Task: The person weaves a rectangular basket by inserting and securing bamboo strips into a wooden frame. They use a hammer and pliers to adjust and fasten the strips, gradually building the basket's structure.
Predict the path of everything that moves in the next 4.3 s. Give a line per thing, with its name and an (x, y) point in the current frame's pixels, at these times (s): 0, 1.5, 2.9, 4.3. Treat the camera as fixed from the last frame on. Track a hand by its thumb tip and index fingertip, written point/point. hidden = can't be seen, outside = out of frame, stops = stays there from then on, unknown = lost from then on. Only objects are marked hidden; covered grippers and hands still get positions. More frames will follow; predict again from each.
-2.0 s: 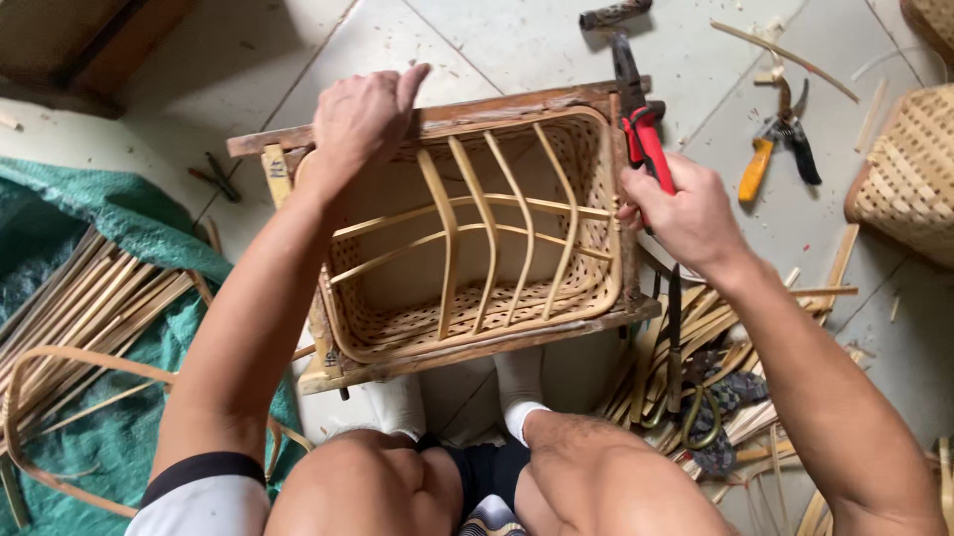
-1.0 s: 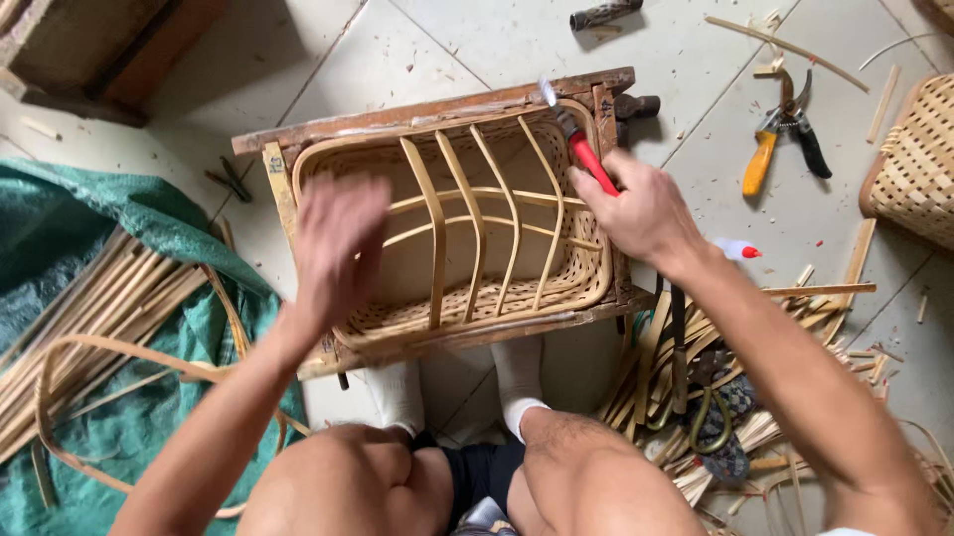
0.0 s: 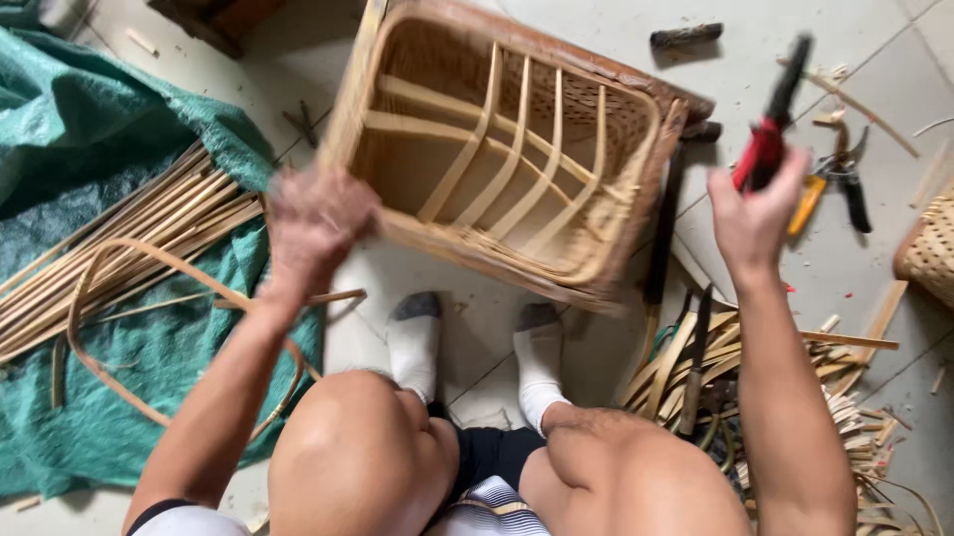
woven basket in wooden frame: (499, 149) (507, 167) (536, 141) (520, 164)
red-handled pliers: (771, 127) (631, 294) (639, 291) (639, 291)
dark ball-peen hammer: (666, 208) (666, 208) (667, 214) (654, 303)
left hand: (361, 223)/(369, 203) (402, 246)/(397, 207) (462, 288)/(464, 250) (419, 253)/(399, 209)
right hand: (712, 175)/(751, 156) (635, 327)/(654, 281) (653, 217)/(678, 204) (650, 317)/(653, 285)

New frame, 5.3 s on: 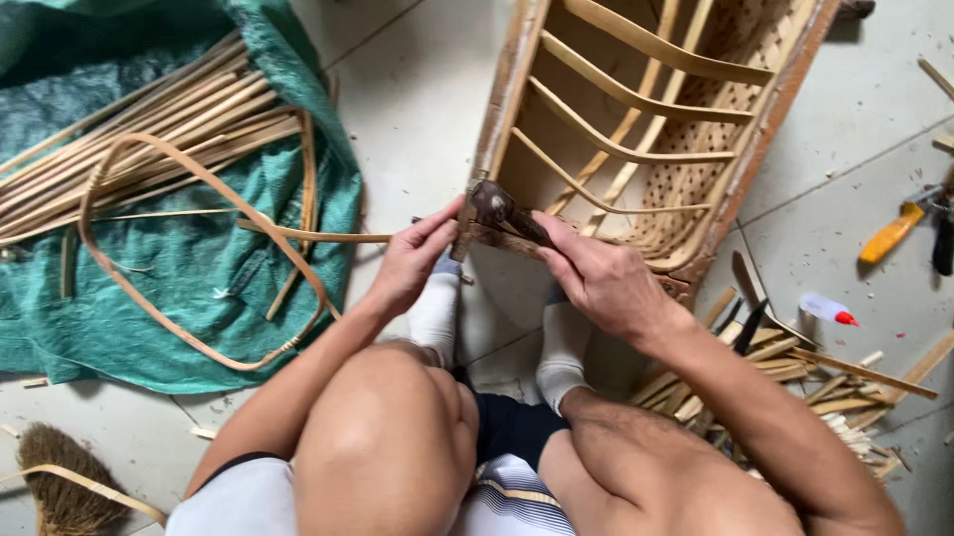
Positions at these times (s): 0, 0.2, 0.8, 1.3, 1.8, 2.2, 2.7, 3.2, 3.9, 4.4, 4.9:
woven basket in wooden frame: (648, 112) (643, 95) (632, 98) (639, 109) (650, 111) (663, 87) (657, 99) (653, 91) (645, 82) (641, 109) (591, 127)
red-handled pliers: (718, 277) (718, 277) (718, 277) (718, 277) (718, 277) (718, 277) (718, 277) (718, 277) (718, 277) (718, 277) (742, 272)
dark ball-peen hammer: (529, 226) (523, 171) (491, 250) (549, 93) (568, 105) (577, 97) outside outside (927, 105) (793, 217) (772, 225)
left hand: (449, 229)/(459, 205) (457, 227)/(462, 197) (425, 215)/(457, 191) (474, 194)/(468, 161) (466, 180)/(476, 158) (465, 171)/(475, 148) (507, 147)/(498, 107) (522, 280)/(549, 237) (516, 257)/(540, 216) (501, 245)/(509, 218) (486, 42)/(478, 21)
right hand: (555, 255)/(544, 205) (542, 197)/(530, 161) (524, 273)/(512, 227) (561, 117)/(555, 76) (578, 138)/(571, 94) (589, 136)/(578, 98) outside outside/(886, 2) (867, 60)/(837, 64) (756, 208)/(780, 198) (677, 285)/(687, 240)

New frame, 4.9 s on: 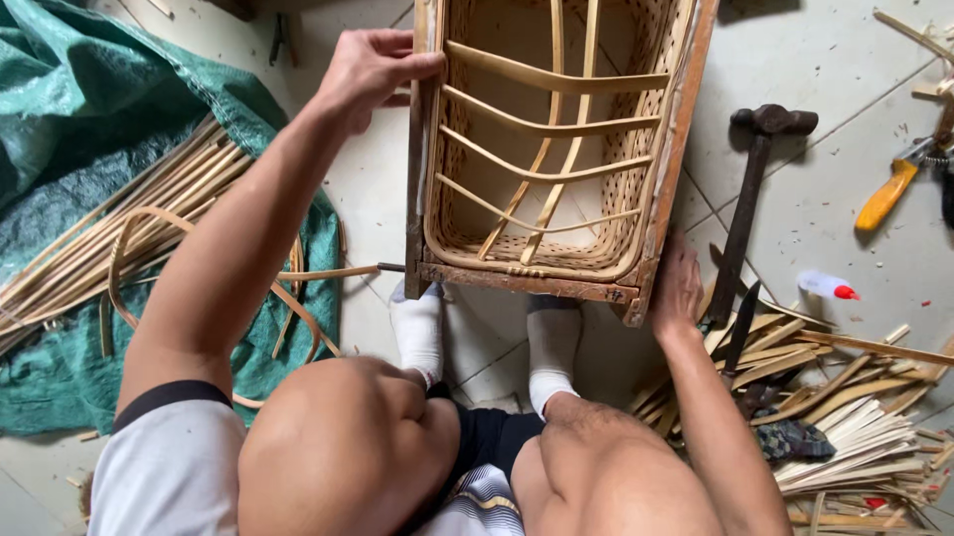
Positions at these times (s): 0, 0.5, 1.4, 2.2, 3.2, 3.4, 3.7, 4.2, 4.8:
woven basket in wooden frame: (555, 127) (578, 111) (581, 104) (588, 109) (589, 118) (581, 126) (580, 105) (581, 112) (596, 99)
red-handled pliers: (711, 246) (727, 244) outside outside outside outside outside outside outside
left hand: (434, 60)/(432, 43) (435, 81)/(440, 55) outside outside (467, 2)/outside (453, 27)/outside (449, 56)/(448, 4) (448, 60)/(444, 10) outside
right hand: (675, 277)/(679, 231) (731, 246)/(731, 246) (568, 6)/(571, 4) (561, 16)/(578, 10) (557, 43)/(571, 43) (570, 60)/(560, 47) (560, 71)/(569, 76) (555, 58)/(570, 67) outside

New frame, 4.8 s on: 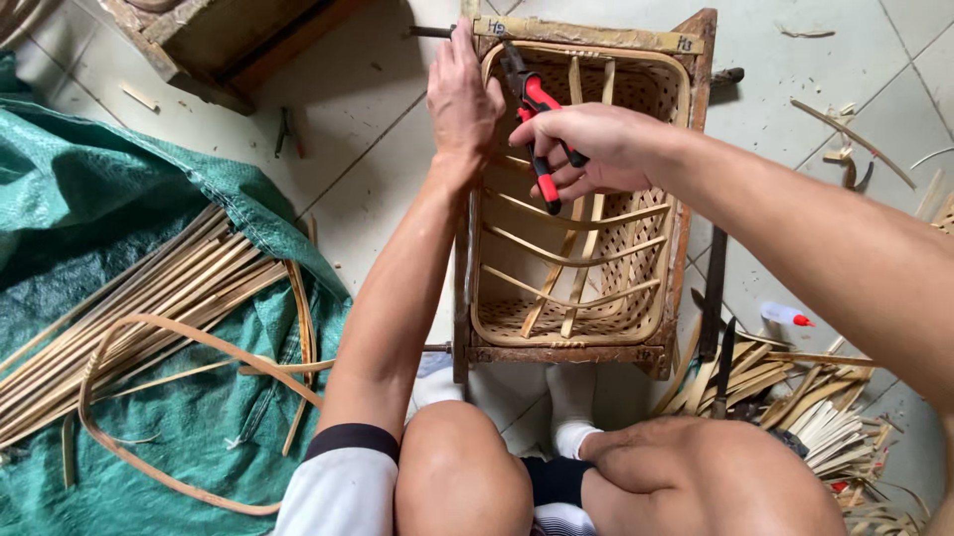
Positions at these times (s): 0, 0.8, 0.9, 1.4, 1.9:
red-handled pliers: (538, 116) (531, 104) (530, 103) (538, 109) (575, 115)
left hand: (490, 80)/(461, 16) (488, 80)/(459, 16) (487, 80)/(458, 15) (488, 75)/(445, 7) (492, 64)/outside
right hand: (538, 145)/(517, 143) (534, 138)/(539, 149) (531, 136)/(538, 150) (536, 133)/(514, 136) (583, 145)/(559, 149)

